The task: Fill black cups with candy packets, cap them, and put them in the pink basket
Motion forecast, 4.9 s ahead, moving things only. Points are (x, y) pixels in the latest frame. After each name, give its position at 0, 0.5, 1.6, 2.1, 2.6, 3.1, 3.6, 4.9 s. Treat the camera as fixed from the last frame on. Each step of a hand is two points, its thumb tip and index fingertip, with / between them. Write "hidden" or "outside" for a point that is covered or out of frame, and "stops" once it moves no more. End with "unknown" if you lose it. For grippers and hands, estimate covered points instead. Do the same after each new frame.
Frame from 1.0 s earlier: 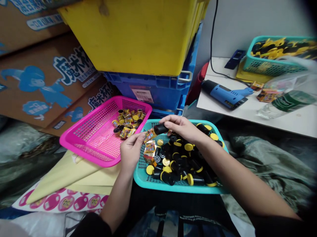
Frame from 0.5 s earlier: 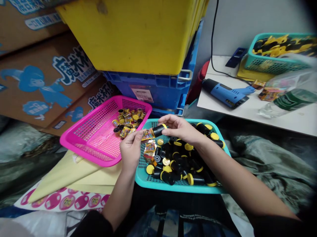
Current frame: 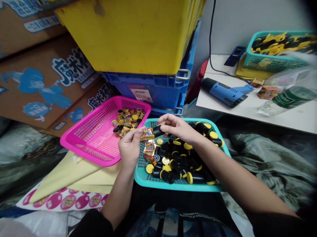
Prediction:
teal basket of black cups: (181, 155) (181, 155) (183, 153) (175, 143) (175, 152) (171, 146) stops
colorful printed wrapper: hidden hidden hidden hidden hidden (139, 144) (149, 140) (154, 139)
left hand: (140, 130)/(143, 128) (153, 136)/(147, 127) (147, 144)/(143, 133) (139, 145)/(133, 134) (130, 156)/(126, 145) (143, 148)/(140, 139) (148, 136)/(141, 128) (154, 134)/(150, 129)
right hand: (160, 128)/(159, 123) (155, 137)/(156, 124) (217, 131)/(213, 130) (206, 119)/(203, 121) (138, 142)/(143, 139) (144, 142)/(145, 146) (160, 141)/(159, 137) (156, 139)/(158, 143)

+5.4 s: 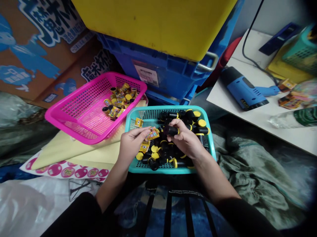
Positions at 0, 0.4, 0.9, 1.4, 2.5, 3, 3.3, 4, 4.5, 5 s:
colorful printed wrapper: (153, 134) (153, 134) (154, 135) (157, 135) (133, 132) hidden hidden hidden hidden hidden
black cup with yellow cap: (171, 131) (167, 132) (168, 131) (162, 134) (136, 131) hidden hidden hidden hidden hidden
colorful printed wrapper: hidden hidden hidden hidden hidden (131, 137) (139, 133) (149, 132) (151, 126) (142, 123)
left hand: (149, 130)/(150, 128) (150, 131)/(152, 128) (152, 131)/(155, 128) (161, 137)/(160, 130) (145, 136)/(141, 124) (129, 126)/(132, 123) (141, 134)/(140, 126) (146, 129)/(142, 117) (149, 129)/(146, 119) (145, 119)/(139, 110)
right hand: (173, 132)/(171, 126) (172, 136)/(168, 127) (174, 131)/(174, 122) (167, 139)/(170, 128) (141, 126)/(136, 122) (146, 142)/(149, 142) (149, 136)/(149, 139) (153, 134)/(155, 135) (152, 131)/(154, 131) (144, 116)/(151, 123)

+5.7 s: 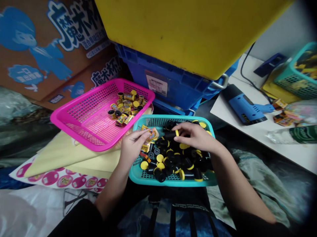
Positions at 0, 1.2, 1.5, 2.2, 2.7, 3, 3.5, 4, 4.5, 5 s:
colorful printed wrapper: (152, 134) (151, 141) (155, 144) (155, 143) (149, 140) (132, 132) (111, 123) stops
black cup with yellow cap: (171, 134) (154, 140) (158, 143) (158, 142) (153, 139) (135, 132) (111, 122) stops
colorful printed wrapper: hidden hidden hidden hidden hidden (145, 146) (145, 147) (158, 143) (157, 139) (157, 135)
left hand: (149, 133)/(150, 130) (160, 146)/(159, 135) (166, 150)/(162, 137) (169, 150)/(163, 137) (167, 148)/(160, 134) (131, 117)/(113, 93) (136, 136)/(138, 140) (154, 144)/(148, 131) (141, 136)/(136, 135) (159, 135)/(151, 122)
right hand: (174, 140)/(171, 133) (164, 144)/(161, 134) (170, 139)/(156, 134) (169, 141)/(159, 135) (167, 140)/(156, 132) (143, 140)/(147, 138) (150, 143)/(147, 141) (164, 138)/(159, 140) (162, 134)/(163, 143) (159, 132)/(160, 137)

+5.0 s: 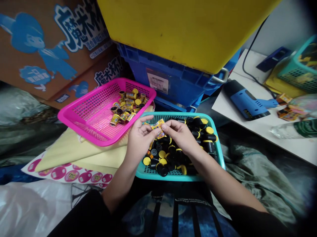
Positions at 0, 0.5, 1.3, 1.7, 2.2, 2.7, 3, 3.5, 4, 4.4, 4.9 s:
colorful printed wrapper: (158, 129) (154, 131) (157, 136) (157, 134) (155, 134) (156, 138) (157, 140) (160, 140) hidden hidden hidden
black cup with yellow cap: hidden hidden (169, 133) (163, 132) (159, 133) (160, 137) (161, 140) (161, 140) hidden hidden hidden
colorful printed wrapper: hidden hidden hidden hidden hidden hidden hidden hidden (147, 141) (151, 138) (146, 131)
left hand: (161, 129)/(152, 117) (150, 128)/(149, 127) (151, 134)/(152, 131) (160, 137)/(159, 129) (161, 138)/(157, 131) (166, 142)/(162, 134) (167, 144)/(163, 135) (170, 144)/(165, 135) (123, 114)/(114, 103) (150, 138)/(150, 130) (142, 130)/(141, 123)
right hand: (160, 126)/(161, 131) (167, 144)/(166, 138) (174, 134)/(169, 129) (167, 139)/(166, 128) (175, 117)/(172, 122) (168, 133)/(154, 129) (168, 136)/(157, 131) (170, 133)/(154, 133) (146, 143)/(147, 137) (152, 141)/(153, 139) (152, 131)/(153, 141)

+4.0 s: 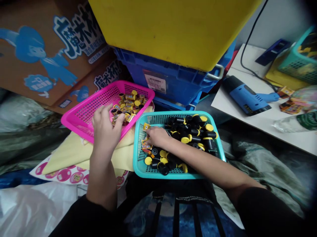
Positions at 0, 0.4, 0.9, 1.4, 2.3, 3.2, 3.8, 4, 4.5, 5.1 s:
colorful printed wrapper: (147, 142) (150, 138) (145, 131) (152, 131) (158, 132) (159, 129) (157, 129) (160, 130) (161, 134) (160, 138)
black cup with yellow cap: hidden hidden hidden hidden (175, 123) (168, 129) (169, 129) (168, 129) (164, 134) (164, 138)
colorful printed wrapper: hidden hidden (156, 142) (163, 135) hidden hidden hidden hidden hidden hidden
left hand: (122, 116)/(113, 106) (149, 138)/(149, 130) (142, 131)/(140, 124) (151, 128)/(147, 125) (154, 130)/(158, 126) (154, 131)/(160, 123) (150, 126)/(155, 121) (155, 128)/(161, 122) (167, 140)/(166, 130) (169, 145)/(169, 131)
right hand: (146, 143)/(148, 137) (151, 141)/(153, 138) (151, 131)/(153, 140) (166, 121)/(169, 123) (179, 123)/(179, 117) (170, 128)/(172, 127) (168, 137)/(175, 128) (168, 133)/(172, 127) (174, 129)/(162, 123) (174, 138)/(164, 127)

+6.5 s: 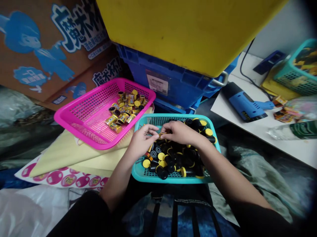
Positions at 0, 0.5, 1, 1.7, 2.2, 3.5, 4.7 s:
colorful printed wrapper: (160, 136) (159, 128) (156, 132) (157, 134) (159, 133) (115, 112) (107, 119)
black cup with yellow cap: hidden hidden (172, 141) (170, 134) (165, 131) (117, 111) (107, 118)
colorful printed wrapper: (152, 144) (152, 144) (152, 144) (152, 144) (152, 144) (152, 144) (161, 135)
left hand: (158, 135)/(158, 130) (160, 129)/(151, 120) (152, 129)/(152, 128) (152, 129)/(154, 128) (158, 132)/(158, 128) (127, 115)/(116, 102) (164, 137)/(156, 123)
right hand: (161, 137)/(163, 136) (164, 126)/(166, 136) (172, 143)/(168, 138) (175, 134)/(173, 130) (171, 136)/(168, 127) (161, 132)/(162, 132) (163, 133)/(165, 138)

